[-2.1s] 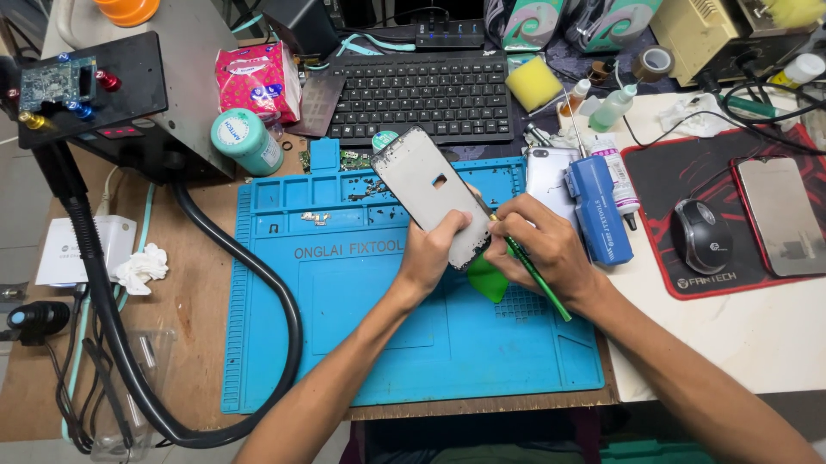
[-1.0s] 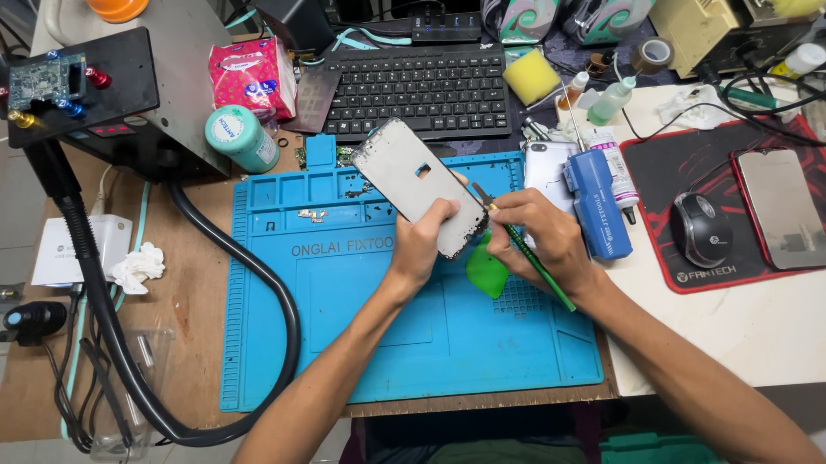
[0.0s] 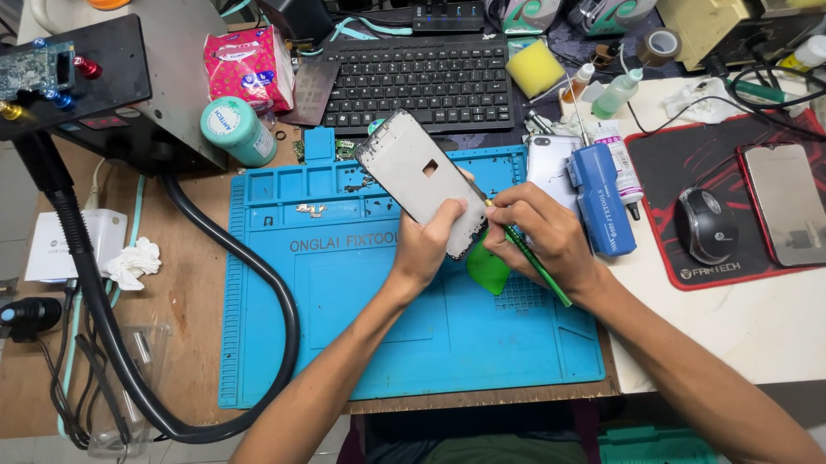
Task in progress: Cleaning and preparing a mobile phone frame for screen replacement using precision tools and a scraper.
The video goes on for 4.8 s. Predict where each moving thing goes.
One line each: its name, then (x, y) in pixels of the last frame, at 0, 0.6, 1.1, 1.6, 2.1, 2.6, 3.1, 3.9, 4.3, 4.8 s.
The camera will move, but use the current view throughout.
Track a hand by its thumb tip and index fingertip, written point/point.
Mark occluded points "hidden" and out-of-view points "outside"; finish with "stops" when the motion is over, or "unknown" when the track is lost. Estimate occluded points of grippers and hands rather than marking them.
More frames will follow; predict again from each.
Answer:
left hand: (468, 198)/(468, 173) (476, 196)/(467, 179) (469, 199)/(463, 188) (472, 197)/(465, 187) (478, 196)/(470, 184) (474, 199)/(469, 187) (472, 204)/(467, 192) (472, 198)/(475, 180) (470, 200)/(473, 180) (469, 197)/(465, 183)

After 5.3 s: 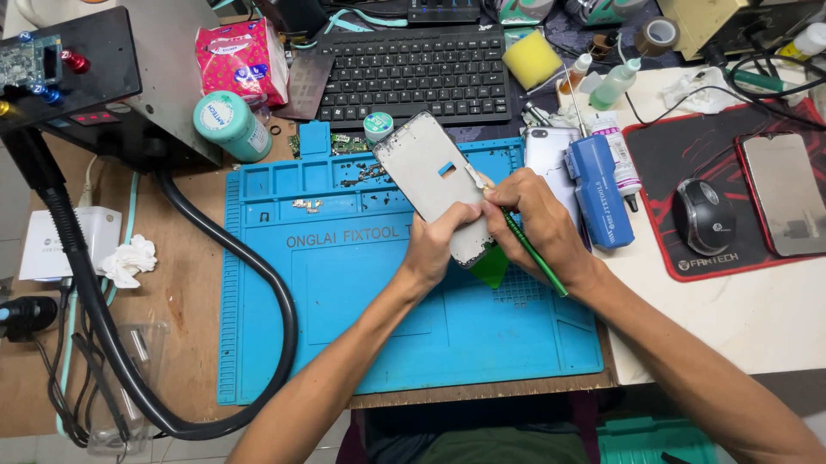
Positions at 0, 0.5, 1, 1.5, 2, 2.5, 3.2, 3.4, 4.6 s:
silver phone frame: (436, 188) (420, 179) (418, 180) (435, 189) (420, 181) (420, 180) (427, 185) (420, 180) (428, 186)
left hand: (483, 205)/(482, 196) (471, 195)/(474, 172) (470, 189)/(466, 178) (479, 205)/(483, 189) (472, 196)/(473, 182) (478, 191)/(474, 181) (480, 198)/(479, 181) (479, 192)/(473, 177) (486, 199)/(479, 183)

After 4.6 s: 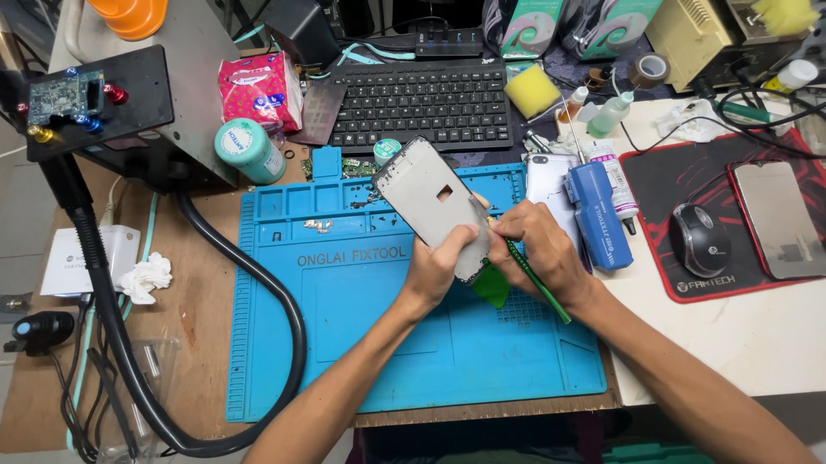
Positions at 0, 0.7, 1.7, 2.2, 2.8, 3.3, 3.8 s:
left hand: (490, 222)/(483, 206) (496, 227)/(490, 211) (492, 228)/(489, 211) (481, 220)/(479, 199) (480, 217)/(478, 198) (483, 215)/(478, 198) (475, 209)/(471, 198)

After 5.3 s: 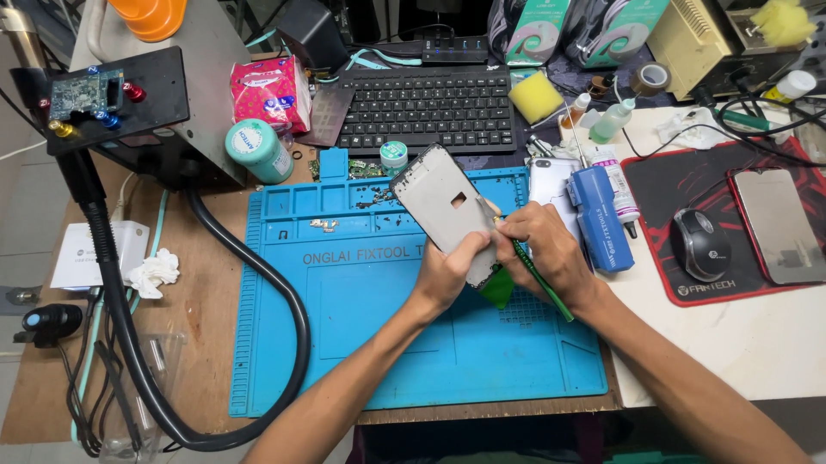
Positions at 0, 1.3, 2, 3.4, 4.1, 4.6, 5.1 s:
silver phone frame: (448, 215) (435, 210) (439, 211) (432, 205) (450, 216) stops
left hand: (498, 228)/(493, 210) (483, 223)/(481, 196) (484, 226)/(485, 198) (485, 215)/(481, 199) (501, 229)/(498, 211) (499, 230)/(497, 214) (494, 229)/(492, 212)

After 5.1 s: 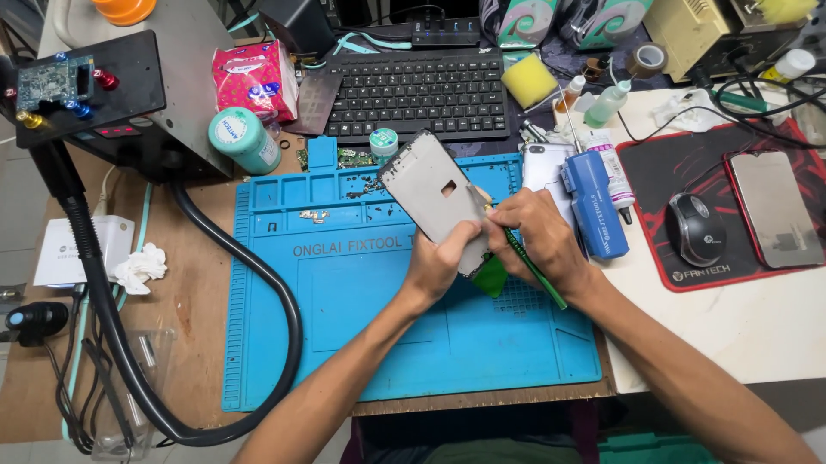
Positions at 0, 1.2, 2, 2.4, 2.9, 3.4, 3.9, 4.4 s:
silver phone frame: (438, 204) (429, 196) (429, 198) (420, 193) (437, 203) (421, 193) stops
left hand: (487, 218)/(486, 200) (483, 209)/(473, 182) (482, 211)/(478, 190) (480, 206)/(475, 184) (490, 216)/(485, 196) (476, 203)/(474, 188) (467, 203)/(468, 180) (480, 207)/(479, 198)

